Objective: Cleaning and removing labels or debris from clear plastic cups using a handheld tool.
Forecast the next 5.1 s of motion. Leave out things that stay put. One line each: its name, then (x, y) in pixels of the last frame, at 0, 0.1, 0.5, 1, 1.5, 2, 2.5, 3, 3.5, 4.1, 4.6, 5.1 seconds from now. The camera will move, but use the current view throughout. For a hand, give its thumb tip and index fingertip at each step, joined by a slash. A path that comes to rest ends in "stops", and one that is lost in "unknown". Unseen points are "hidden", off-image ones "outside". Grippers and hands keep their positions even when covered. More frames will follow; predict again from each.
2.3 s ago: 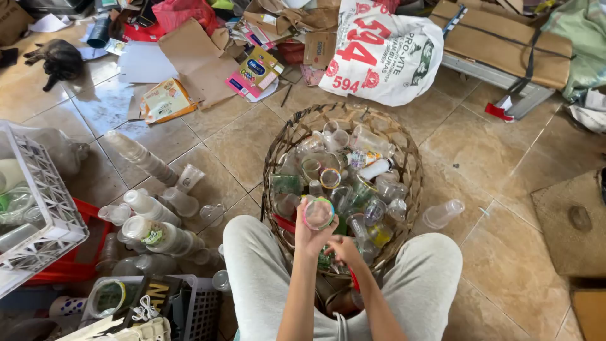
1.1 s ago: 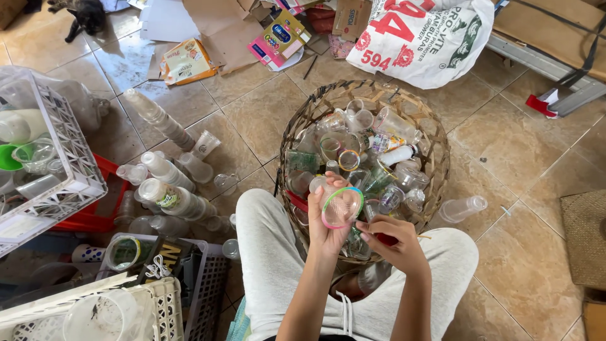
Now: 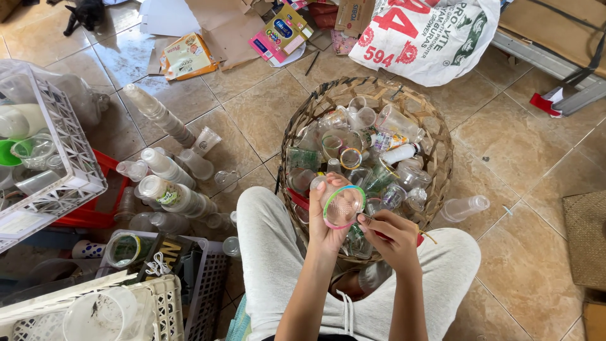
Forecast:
clear plastic cup with multicolored rim: (339, 202) (337, 202) (345, 205) (342, 203) (341, 203) (352, 193) (363, 202) stops
red utility knife: (393, 234) (391, 234) (396, 236) (393, 232) (417, 230) (393, 239) (392, 236) (390, 235) (392, 234) (398, 235) (396, 239) hidden
left hand: (321, 183)/(324, 176) (319, 184)/(322, 177) (333, 184)/(334, 179) (332, 183)/(332, 179) (329, 182)/(329, 179) (353, 192)/(350, 178) (367, 199)/(360, 180) (372, 200)/(369, 186) (364, 198)/(359, 183) (375, 200)/(373, 191) (376, 203)/(362, 183) (375, 200)/(366, 188)
right hand: (364, 220)/(359, 221) (364, 219)/(355, 221) (365, 226)/(362, 228) (363, 222)/(356, 223) (400, 216)/(399, 215) (372, 232)/(367, 230) (358, 238)/(357, 233) (361, 234)/(363, 229) (357, 235)/(356, 230) (365, 232)/(368, 227) (367, 230)/(370, 225) (368, 227)/(371, 221)

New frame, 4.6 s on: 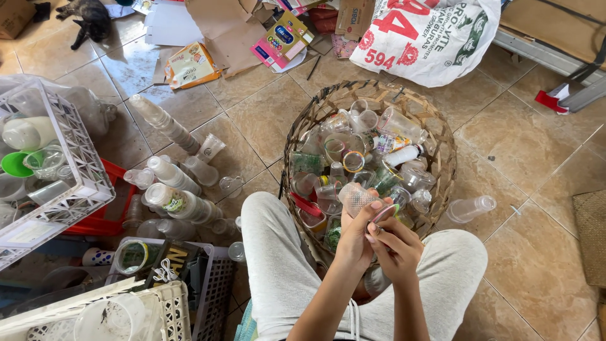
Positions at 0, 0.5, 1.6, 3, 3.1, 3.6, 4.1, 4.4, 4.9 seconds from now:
clear plastic cup with multicolored rim: (365, 205) (361, 203) (373, 221) (352, 209) (357, 211) (369, 213) (365, 213) (367, 214) (370, 214)
red utility knife: (396, 242) hidden (440, 238) (405, 233) (404, 240) (403, 253) (400, 249) (402, 252) (406, 256)
left hand: (375, 207)/(361, 187) (374, 204)/(365, 192) (385, 222)/(367, 197) (349, 196)/(346, 195) (351, 201)/(360, 193) (369, 210)/(374, 200) (364, 212)/(368, 198) (370, 212)/(373, 202) (376, 216)/(365, 192)
right hand: (367, 234)/(370, 229) (368, 231)/(371, 225) (434, 211)/(425, 217) (393, 222)/(395, 201) (384, 232)/(383, 213) (367, 244)/(368, 238) (362, 249)/(362, 243) (370, 241)/(372, 235) (374, 249)/(377, 243)

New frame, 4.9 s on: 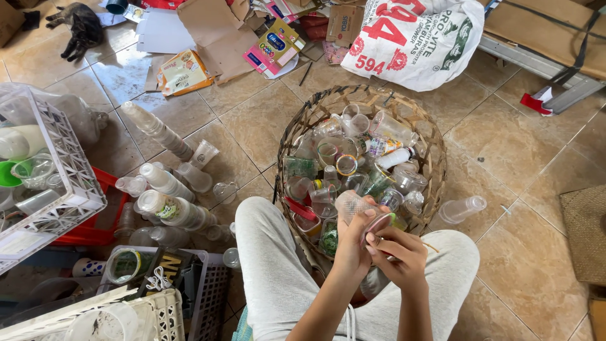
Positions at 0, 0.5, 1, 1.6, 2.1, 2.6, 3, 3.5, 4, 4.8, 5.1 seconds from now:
clear plastic cup with multicolored rim: (363, 213) (346, 219) (347, 226) (347, 230) (354, 232) (355, 230) (363, 234) (369, 238) (362, 239) (357, 233) (357, 231)
left hand: (368, 215)/(357, 192) (368, 215)/(325, 195) (366, 221)/(320, 205) (368, 223)/(321, 206) (376, 227)/(328, 212) (374, 224)/(328, 209) (384, 232)/(337, 212) (393, 236)/(348, 226) (385, 237)/(340, 226) (380, 232)/(336, 217) (380, 231)/(336, 215)
right hand: (367, 247)/(370, 241) (375, 247)/(378, 239) (377, 247)/(379, 239) (382, 254)/(382, 245) (389, 248)/(388, 241) (388, 251)/(388, 241) (400, 251)/(398, 245) (404, 248)/(403, 241) (402, 250)/(397, 243) (399, 244)/(395, 240) (397, 236)/(390, 227)

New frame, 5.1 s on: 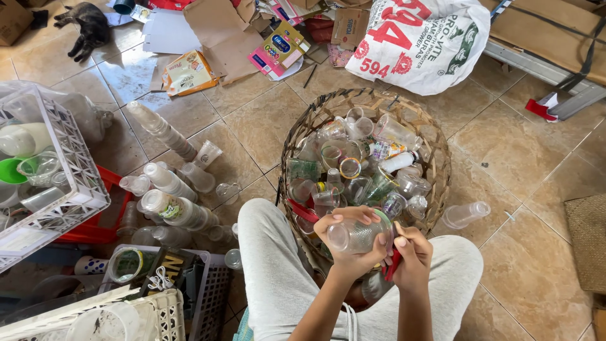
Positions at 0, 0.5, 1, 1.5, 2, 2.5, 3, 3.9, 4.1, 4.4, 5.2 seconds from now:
clear plastic cup with multicolored rim: (361, 235) (355, 231) (368, 237) (357, 230) (363, 232) (363, 234) (357, 229) (331, 215) (328, 220) (330, 225) (350, 218)
red utility knife: (395, 259) (396, 256) (400, 255) (399, 255) (392, 257) (389, 254) (388, 254) (369, 255) (365, 258) (373, 259) (383, 249)
left hand: (384, 236)/(340, 219) (379, 234)/(335, 209) (390, 241)/(350, 217) (377, 228)/(336, 208) (382, 234)/(343, 204) (382, 238)/(344, 204) (374, 232)/(342, 200) (345, 212)/(314, 194) (342, 214)/(307, 198) (347, 217)/(306, 204) (362, 219)/(339, 193)
right hand: (401, 241)/(394, 232) (391, 247)/(391, 238) (401, 242)/(401, 232) (387, 254)/(389, 243) (393, 249)/(393, 243) (394, 235)/(392, 231) (386, 235)/(386, 227) (351, 244)/(352, 238) (348, 248)/(351, 244) (358, 248)/(361, 242) (369, 243)/(370, 236)

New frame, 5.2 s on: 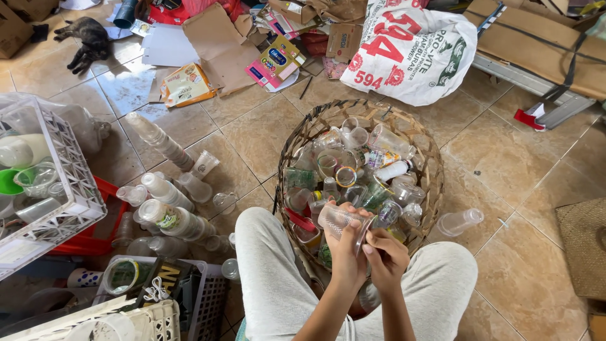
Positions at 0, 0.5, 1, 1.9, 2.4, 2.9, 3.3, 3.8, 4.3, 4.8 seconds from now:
clear plastic cup with multicolored rim: (346, 224) (347, 219) (349, 221) (348, 222) (344, 222) (310, 210) (309, 210) (296, 209) (313, 206) (334, 202)
red utility knife: (378, 254) (377, 253) (383, 243) (384, 247) (379, 250) (394, 257) (405, 263) (401, 259) (399, 259) (396, 257)
left hand: (357, 223)/(334, 199) (358, 220)/(340, 196) (364, 222)/(341, 199) (362, 225)/(343, 201) (351, 222)/(338, 199) (315, 210)/(299, 192) (316, 208)/(298, 192) (300, 206)/(285, 191) (298, 199)/(302, 187) (320, 201)/(335, 185)
right hand: (364, 248)/(365, 241) (358, 244)/(361, 238) (369, 231)/(369, 224) (367, 237)/(367, 232) (378, 231)/(376, 219) (405, 227)/(391, 218) (417, 228)/(399, 212) (386, 233)/(377, 224) (374, 227)/(374, 235) (390, 227)/(391, 210)

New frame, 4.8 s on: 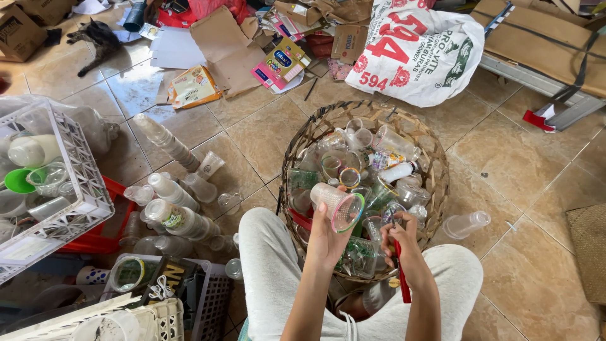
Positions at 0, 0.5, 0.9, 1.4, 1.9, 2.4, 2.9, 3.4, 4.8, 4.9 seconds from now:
clear plastic cup with multicolored rim: (337, 205) (346, 199) (353, 207) (355, 212) (341, 204) (333, 223) (318, 225) (316, 226) (324, 229) (326, 229)
red utility knife: (400, 260) (398, 266) (412, 253) (419, 242) (387, 251) (383, 253) (378, 263) (378, 254) stops
left hand: (323, 203)/(338, 187) (338, 204)/(335, 181) (359, 213)/(332, 187) (366, 223)/(332, 197) (333, 217)/(316, 184) (317, 216)/(310, 196) (301, 223)/(289, 197) (283, 219)/(287, 199) (299, 209)/(302, 201) (300, 210)/(304, 203)
right hand: (393, 231)/(395, 213) (393, 230)/(397, 210) (442, 222)/(435, 215) (444, 241)/(447, 214) (371, 255)/(364, 237) (368, 262)/(359, 247) (364, 272)/(351, 257) (367, 262)/(355, 247) stops

